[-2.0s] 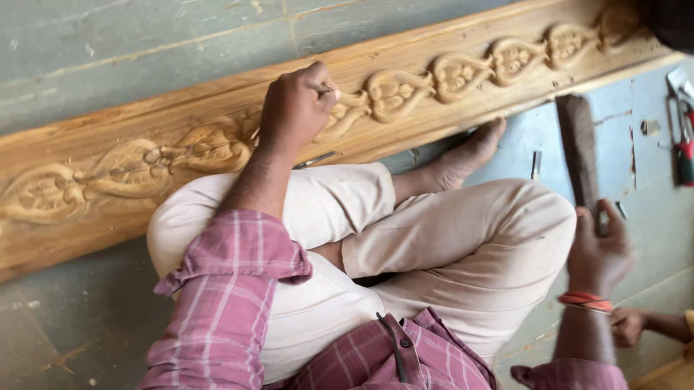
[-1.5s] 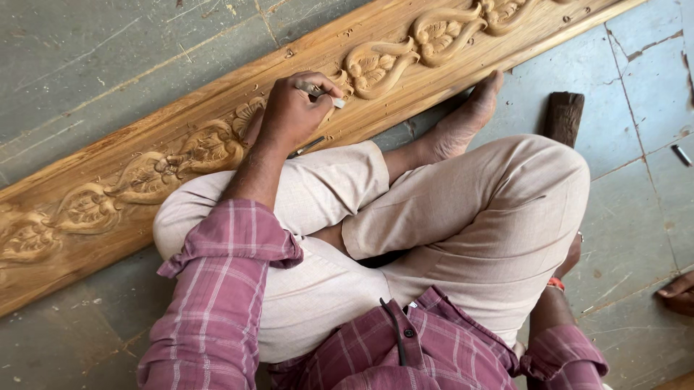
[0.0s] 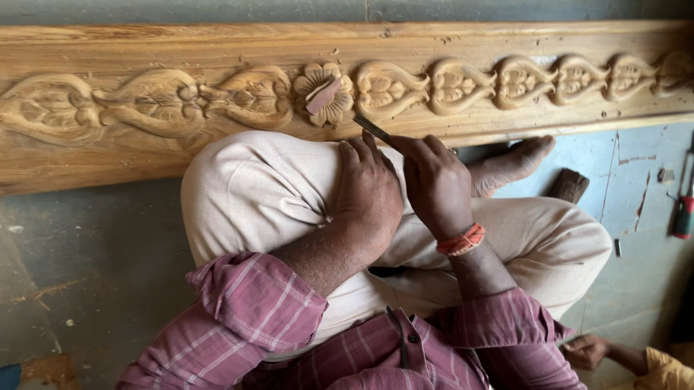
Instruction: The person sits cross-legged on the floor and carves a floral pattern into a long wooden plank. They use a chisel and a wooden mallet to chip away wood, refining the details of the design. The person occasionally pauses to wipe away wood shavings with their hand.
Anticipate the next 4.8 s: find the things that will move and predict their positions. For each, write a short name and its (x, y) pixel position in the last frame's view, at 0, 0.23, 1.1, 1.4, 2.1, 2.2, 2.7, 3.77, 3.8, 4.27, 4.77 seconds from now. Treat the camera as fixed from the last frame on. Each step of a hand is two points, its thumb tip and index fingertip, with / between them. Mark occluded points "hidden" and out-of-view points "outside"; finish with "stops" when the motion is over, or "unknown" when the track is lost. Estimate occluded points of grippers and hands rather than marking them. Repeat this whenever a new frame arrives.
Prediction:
flat metal chisel with wrapped grip: (382, 134) (377, 127) (393, 129) (435, 117) (446, 111) (442, 117) (449, 114) (460, 125) (465, 127) (456, 120) (474, 123)
left hand: (390, 179)/(372, 146) (389, 179)/(371, 148) (416, 184)/(395, 149) (458, 179)/(443, 135) (471, 176)/(457, 147) (463, 180)/(452, 153) (461, 173)/(454, 143) (452, 177)/(449, 163) (451, 178)/(448, 164) (455, 173)/(452, 154) (470, 184)/(476, 169)
right hand: (406, 154)/(395, 136) (391, 153)/(387, 131) (425, 145)/(407, 132) (462, 115)/(445, 112) (467, 113)/(461, 109) (462, 118)/(457, 115) (473, 118)/(462, 113) (484, 138)/(473, 127) (485, 138)/(475, 128) (472, 136)/(461, 120) (490, 126)/(484, 123)

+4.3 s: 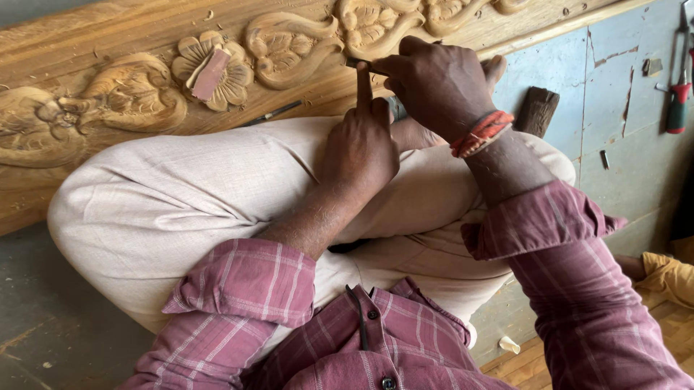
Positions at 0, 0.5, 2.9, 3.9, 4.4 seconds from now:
flat metal chisel with wrapped grip: (367, 66) (391, 64) (431, 27) (338, 0) outside
left hand: (382, 127)/(374, 106) (401, 136)/(403, 118) (452, 99)/(448, 74) (269, 8)/outside (276, 14)/outside
right hand: (389, 80)/(372, 64) (409, 64)/(402, 61) (457, 33)/(451, 26) outside outside

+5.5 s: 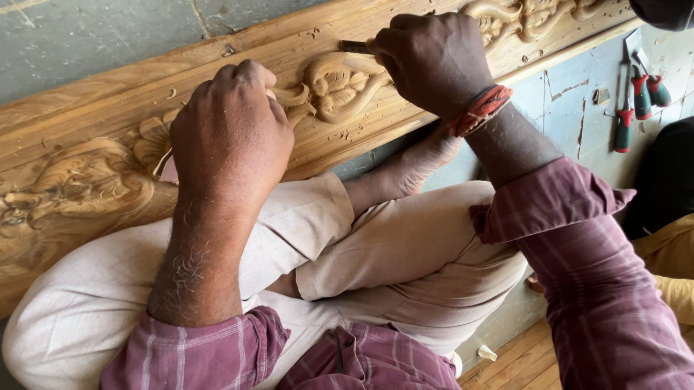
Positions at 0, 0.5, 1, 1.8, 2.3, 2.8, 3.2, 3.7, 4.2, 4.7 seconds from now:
flat metal chisel with wrapped grip: (358, 47) (364, 44) (373, 45) (399, 23) (400, 27) (382, 33) (367, 39) (346, 47) (372, 59) (382, 48)
left hand: (265, 92)/(262, 83) (273, 95)/(267, 84) (273, 97)/(268, 88) (278, 104)/(267, 95) (274, 112)/(261, 104) (270, 107)/(257, 97) stops
right hand: (383, 51)/(385, 45) (389, 47)/(388, 45) (400, 48)/(397, 50) (415, 33)/(415, 42) (424, 31)/(430, 36) (381, 39)/(393, 43) (378, 38)/(387, 45) (360, 44)/(373, 50) (386, 54)/(379, 51) (389, 44)/(388, 39)

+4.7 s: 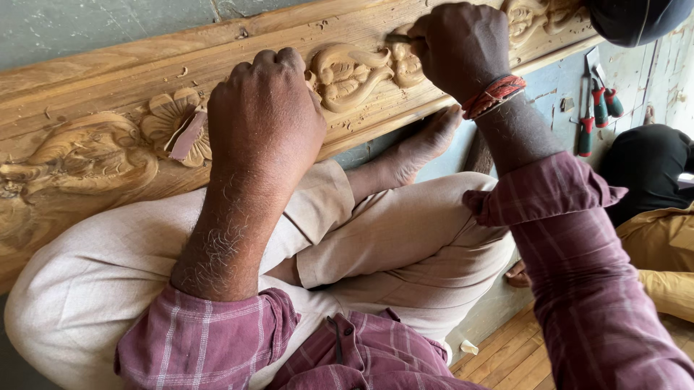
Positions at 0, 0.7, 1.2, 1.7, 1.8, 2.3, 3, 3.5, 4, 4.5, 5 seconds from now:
flat metal chisel with wrapped grip: (402, 39) (397, 39) (414, 39) (496, 87) (487, 82) (474, 68) (517, 75) (508, 68) (454, 82) (457, 96) (457, 88)
left hand: (301, 83)/(287, 75) (303, 85)/(289, 74) (301, 86)/(287, 75) (317, 92)/(304, 77) (317, 93)/(304, 78) (313, 88)/(300, 79) (317, 97)/(295, 89) (317, 103)/(293, 94) (311, 103)/(293, 93) (308, 106)/(291, 92) (302, 102)/(290, 94)
right hand: (410, 36)/(409, 31) (411, 44)/(405, 41) (420, 38)/(421, 39) (507, 85)/(502, 89) (501, 80)/(500, 85) (486, 62)/(496, 39) (494, 56)/(487, 54) (485, 59)/(480, 55) (443, 74)/(436, 73) (436, 83)/(431, 79) (441, 76)/(433, 72)

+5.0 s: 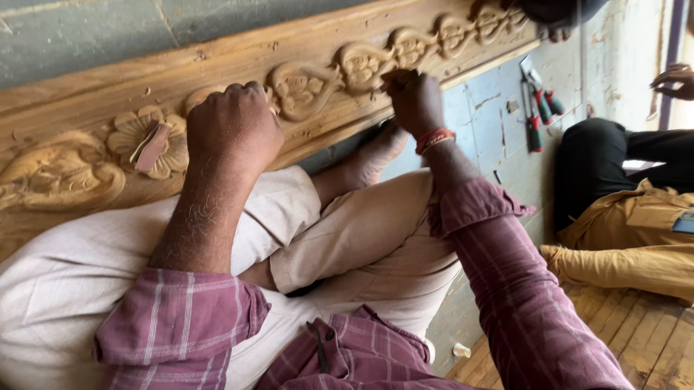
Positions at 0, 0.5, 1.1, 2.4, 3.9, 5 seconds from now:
flat metal chisel with wrapped grip: (395, 82) (399, 68) (403, 82) (414, 191) stops
left hand: (261, 113)/(251, 109) (261, 115)/(250, 111) (262, 109)/(244, 101) (283, 113)/(278, 100) (468, 230)/(456, 227) (411, 87)/(407, 83)
right hand: (387, 81)/(380, 79) (380, 76)/(372, 70) (403, 89)/(394, 78) (434, 215)/(455, 209) (496, 255)/(509, 245) (415, 198)/(421, 191)

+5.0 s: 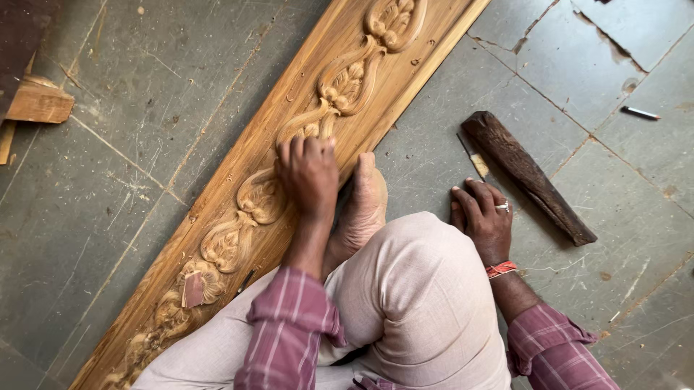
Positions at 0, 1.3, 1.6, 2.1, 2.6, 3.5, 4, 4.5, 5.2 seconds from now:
flat metal chisel with wrapped grip: (478, 164) (478, 164) (478, 164) (478, 164) (478, 164) (470, 138) (465, 98) (348, 114) (328, 105)
left hand: (331, 134)/(319, 144) (328, 125)/(322, 131) (323, 155)/(317, 163) (320, 140)/(313, 145) (320, 126)/(311, 129) (238, 232)/(217, 229) (239, 247)/(221, 248) (245, 243)/(227, 246) (254, 240)/(236, 243)
right hand: (453, 204)/(456, 190) (449, 208)/(453, 194) (449, 208)/(452, 193) (448, 205)/(452, 190) (450, 201)/(453, 186) (492, 169)/(490, 154) (419, 140)/(421, 144) (319, 143)/(321, 130) (305, 139)/(304, 134)

